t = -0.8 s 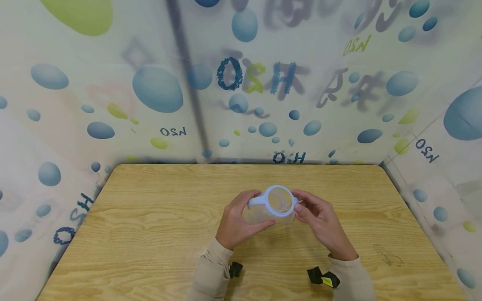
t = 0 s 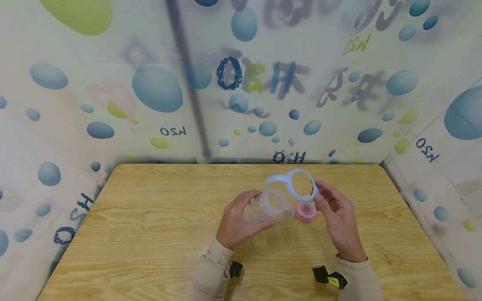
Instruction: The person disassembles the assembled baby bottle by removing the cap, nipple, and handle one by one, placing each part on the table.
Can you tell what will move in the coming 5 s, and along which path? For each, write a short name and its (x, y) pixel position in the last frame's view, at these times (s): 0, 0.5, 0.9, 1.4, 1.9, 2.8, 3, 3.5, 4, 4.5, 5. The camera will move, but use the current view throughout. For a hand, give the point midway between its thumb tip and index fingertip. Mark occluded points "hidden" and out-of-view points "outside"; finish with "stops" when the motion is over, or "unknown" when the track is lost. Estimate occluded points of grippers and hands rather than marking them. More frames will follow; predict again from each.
light blue bottle handle ring: (301, 185) (309, 177) (310, 176) (311, 178) (311, 180) (309, 186) (308, 187) stops
right hand: (311, 188) (318, 183) (319, 183) (319, 185) (319, 187) (318, 192) (318, 192) (317, 195) (317, 197) stops

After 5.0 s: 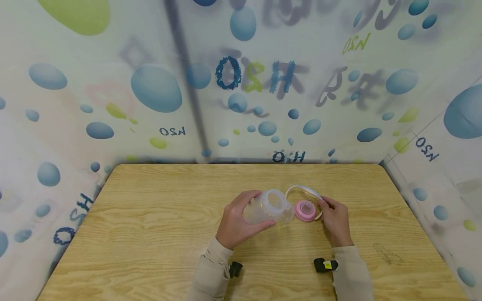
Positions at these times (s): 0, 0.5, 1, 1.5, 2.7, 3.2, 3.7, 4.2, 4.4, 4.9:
right hand: (318, 198) (319, 198) (323, 193) (316, 183) (274, 198) (272, 200) (267, 203) (265, 207) stops

